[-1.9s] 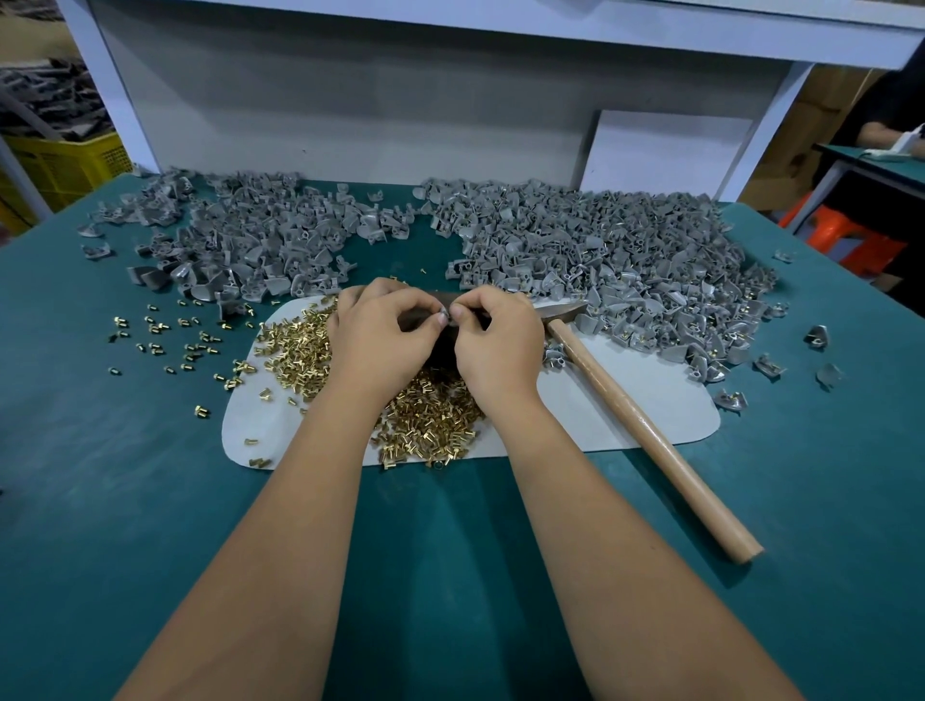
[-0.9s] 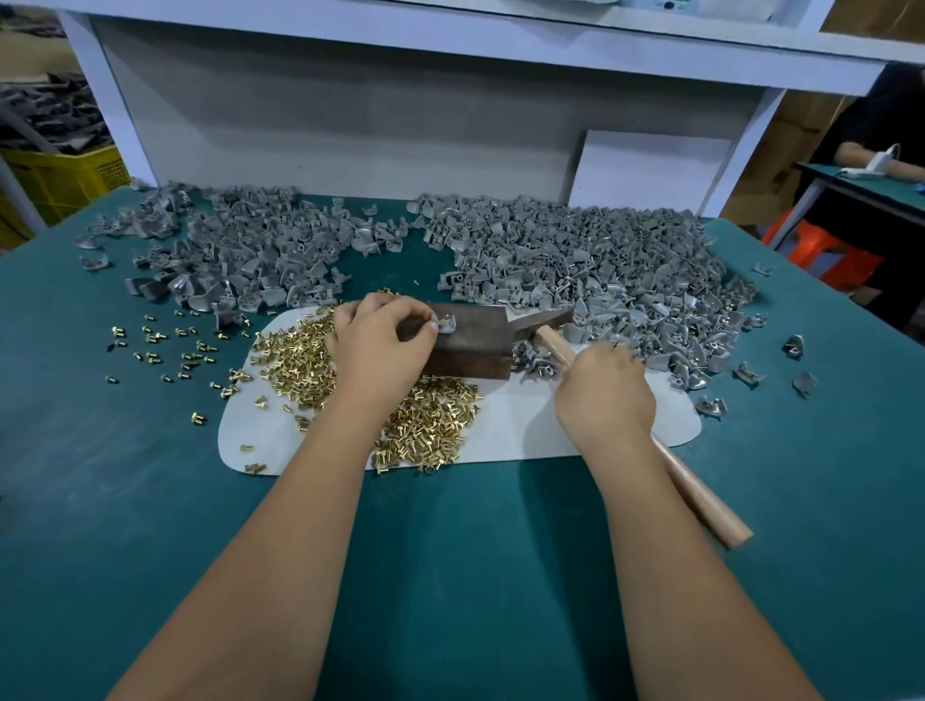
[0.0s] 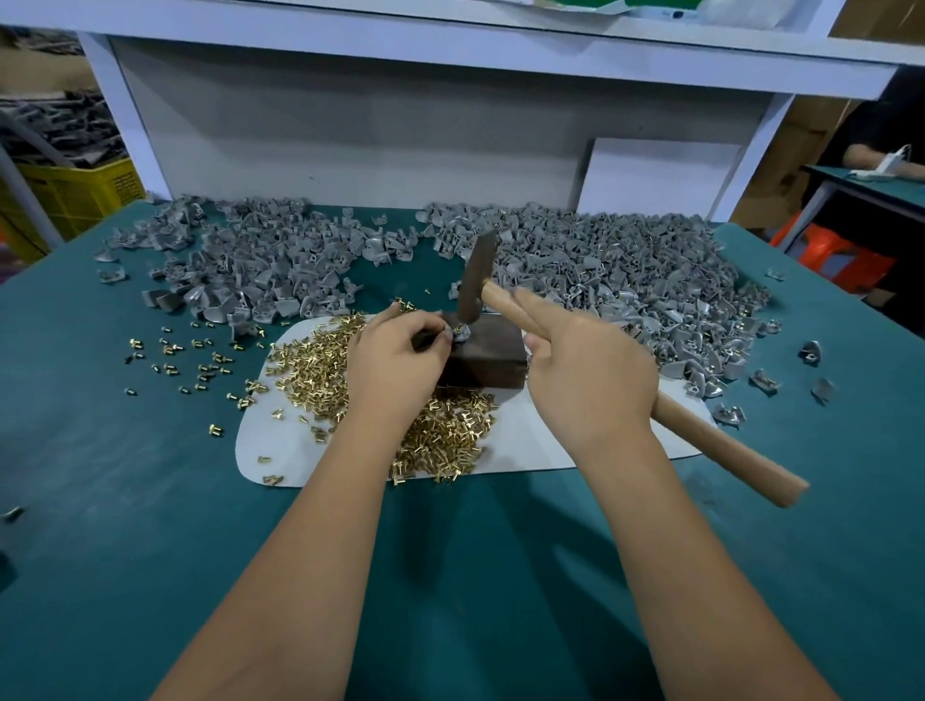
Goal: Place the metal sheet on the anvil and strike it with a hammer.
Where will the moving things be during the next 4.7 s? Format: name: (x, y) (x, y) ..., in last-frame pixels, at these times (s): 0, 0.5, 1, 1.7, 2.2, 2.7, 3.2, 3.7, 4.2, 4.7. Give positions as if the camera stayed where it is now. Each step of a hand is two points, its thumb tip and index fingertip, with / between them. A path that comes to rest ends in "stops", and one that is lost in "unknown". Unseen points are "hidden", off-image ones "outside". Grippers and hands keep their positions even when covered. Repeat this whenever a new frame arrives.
wooden-handled hammer: (627, 387) (618, 363) (627, 373) (618, 384) (628, 365) (633, 388) (639, 430) stops
left hand: (443, 332)/(452, 330) (445, 329)/(448, 325) (444, 327)/(447, 323) (446, 327)/(450, 324) (445, 326)/(448, 322) (443, 327)/(451, 337) (447, 327)/(458, 335) (452, 330)/(459, 336) (410, 308)/(429, 315) (297, 346)/(284, 303)
right hand: (534, 327)/(516, 276) (531, 306)/(518, 250) (533, 317)/(513, 259) (526, 327)/(504, 271) (536, 312)/(516, 251) (578, 315)/(575, 285) (577, 354)/(586, 355) (465, 347)/(460, 315) (535, 245)/(576, 214) (433, 334)/(423, 306)

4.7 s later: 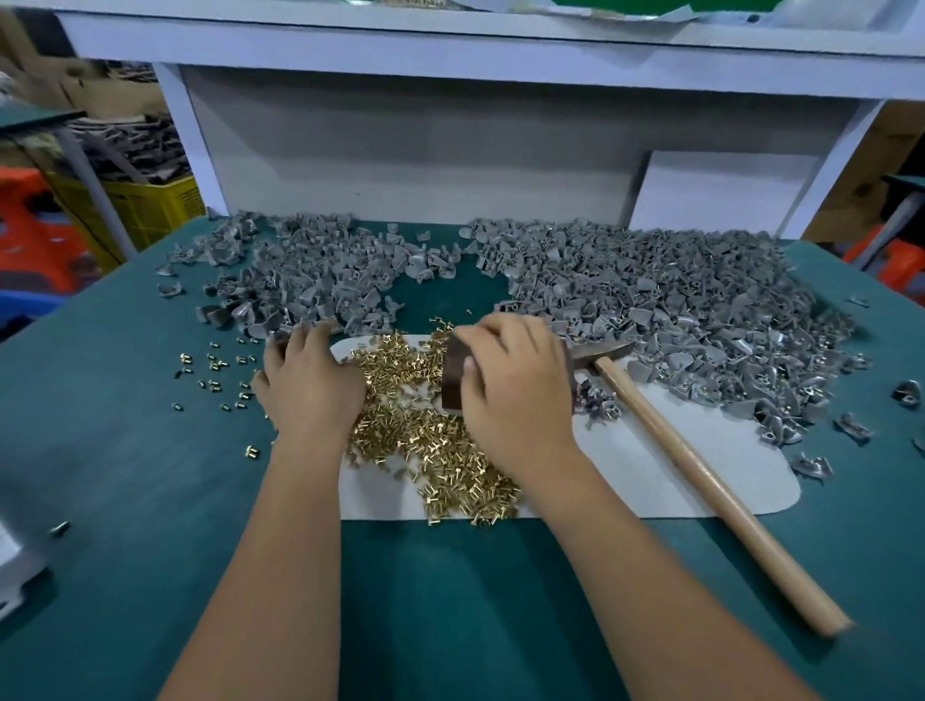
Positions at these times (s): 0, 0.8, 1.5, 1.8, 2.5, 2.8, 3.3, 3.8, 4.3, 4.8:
small grey metal piece: hidden hidden (441, 325) (478, 344) (486, 362) (480, 355) (491, 361) stops
small brass rivet: hidden hidden hidden (523, 344) (533, 361) (533, 359) (532, 349) (503, 354) hidden hidden
left hand: (335, 368)/(325, 324) (317, 363)/(326, 345) (445, 335)/(450, 312) (480, 349)/(481, 341) (472, 367)/(494, 352) (486, 350)/(487, 339) (471, 353)/(485, 336) (491, 356)/(499, 349) (491, 360)/(495, 356) (490, 361)/(494, 356)
right hand: (475, 363)/(464, 333) (406, 437)/(398, 434) (443, 396)/(452, 393) (523, 350)/(519, 332) (566, 333)/(546, 323) (533, 357)/(534, 355) (533, 351)/(526, 349) (505, 348)/(501, 343) (498, 351)/(494, 349) (498, 350)/(496, 357)

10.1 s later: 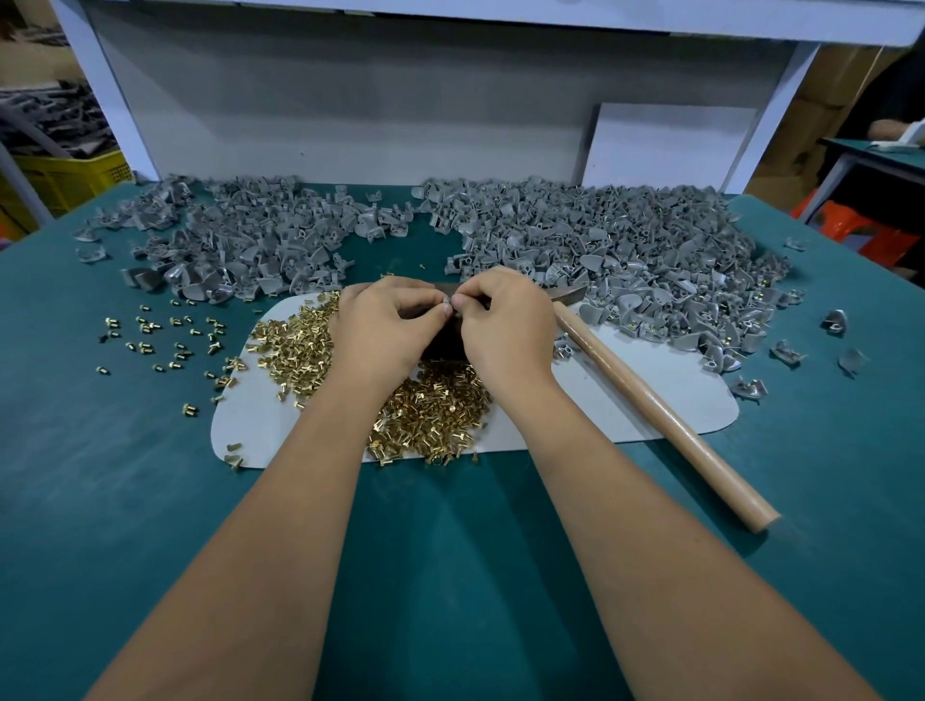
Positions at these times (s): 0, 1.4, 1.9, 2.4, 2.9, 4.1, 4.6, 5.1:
wooden-handled hammer: (655, 409) (655, 409) (655, 409) (655, 409) (655, 409) (655, 403) (678, 372) (649, 345)
right hand: (460, 293)/(451, 301) (458, 300)/(453, 312) (458, 296)/(453, 303) (462, 298)/(455, 304) (459, 297)/(454, 304) (591, 347)/(623, 376) (618, 306)/(628, 288) (572, 292)/(546, 224)

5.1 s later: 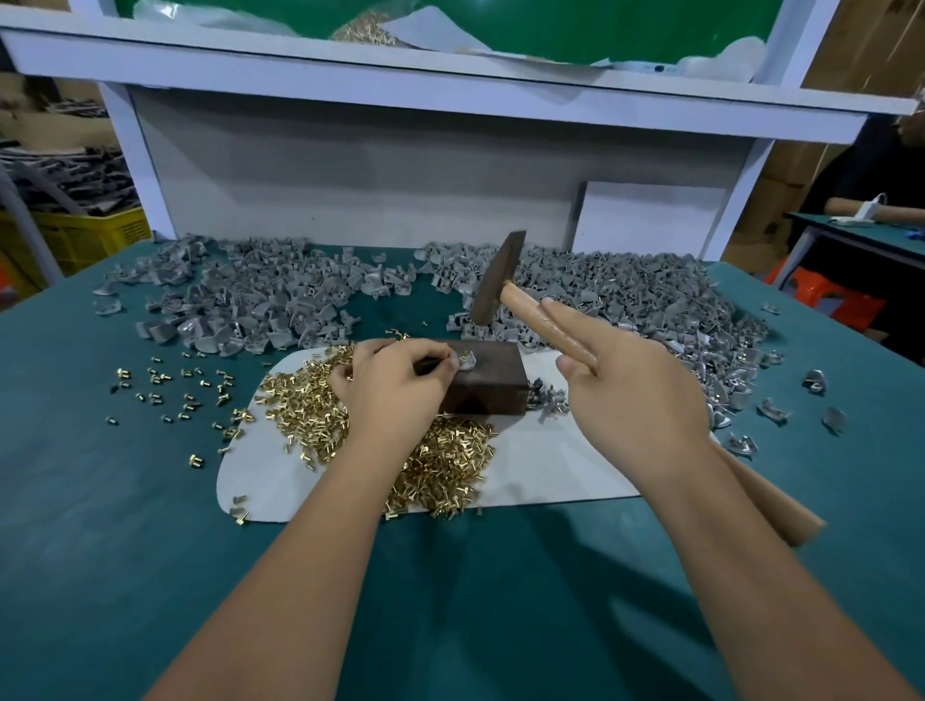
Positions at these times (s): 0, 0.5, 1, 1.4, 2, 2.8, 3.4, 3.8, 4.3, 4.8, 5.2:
wooden-handled hammer: (645, 402) (642, 406) (639, 418) (640, 408) (624, 429) (658, 439) (653, 477) stops
small grey metal piece: (465, 360) (465, 363) (464, 363) (466, 360) (465, 358) (462, 360) (465, 364) (454, 347) (453, 351) (462, 350) (467, 328)
left hand: (453, 351)/(455, 351) (454, 352)/(456, 357) (454, 350)/(456, 360) (455, 349)/(456, 357) (452, 349)/(451, 350) (452, 353)/(456, 362) (453, 355)/(456, 366) (450, 353)/(454, 361) (446, 353)/(454, 356) (452, 345)/(456, 339) (429, 332)/(441, 332)
right hand: (570, 351)/(545, 290) (566, 353)/(549, 279) (550, 368)/(527, 302) (558, 351)/(545, 280) (553, 397)/(529, 312) (605, 381)/(603, 313) (510, 356)/(508, 345) (462, 345)/(464, 355) (467, 347)/(464, 359) (458, 354)/(451, 335) (462, 331)/(465, 313)

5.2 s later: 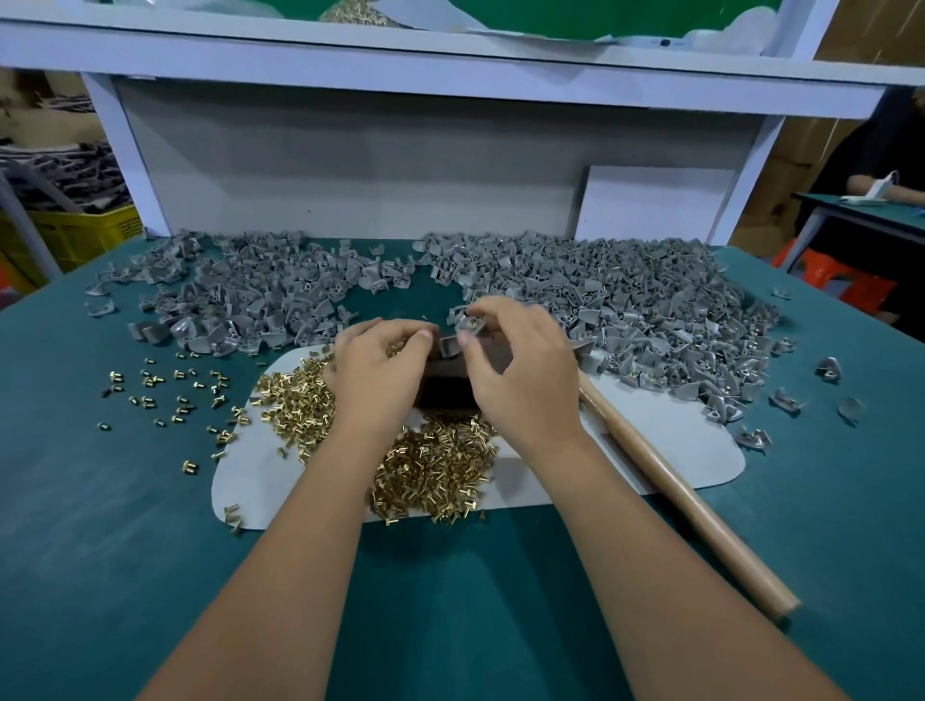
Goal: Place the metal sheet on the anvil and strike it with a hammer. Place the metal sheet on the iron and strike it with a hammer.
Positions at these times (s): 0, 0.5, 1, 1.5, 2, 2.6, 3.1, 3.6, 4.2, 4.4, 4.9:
small grey metal piece: (448, 347) (453, 343) (451, 344) (446, 345) (354, 310) (393, 318) (410, 326) (433, 340) (439, 351) stops
small brass rivet: hidden hidden hidden hidden hidden hidden (400, 425) (487, 349) (484, 350) (481, 352) (488, 338)
left hand: (428, 326)/(440, 326) (418, 343)/(445, 314) (449, 348)/(458, 328) (446, 345)/(452, 324) (363, 319)/(350, 316) (396, 329)/(389, 327) (408, 341)/(403, 335) (437, 346)/(437, 340) (415, 338)/(434, 298) (416, 342)/(438, 305) (426, 346)/(435, 316)
right hand: (462, 325)/(464, 307) (456, 336)/(459, 314) (457, 340)/(456, 343) (457, 343)/(455, 335) (364, 471)/(382, 428) (392, 469)/(402, 455) (414, 423)/(396, 430) (488, 352)/(478, 348) (485, 350)/(479, 340) (482, 351)/(472, 350) (490, 342)/(482, 335)

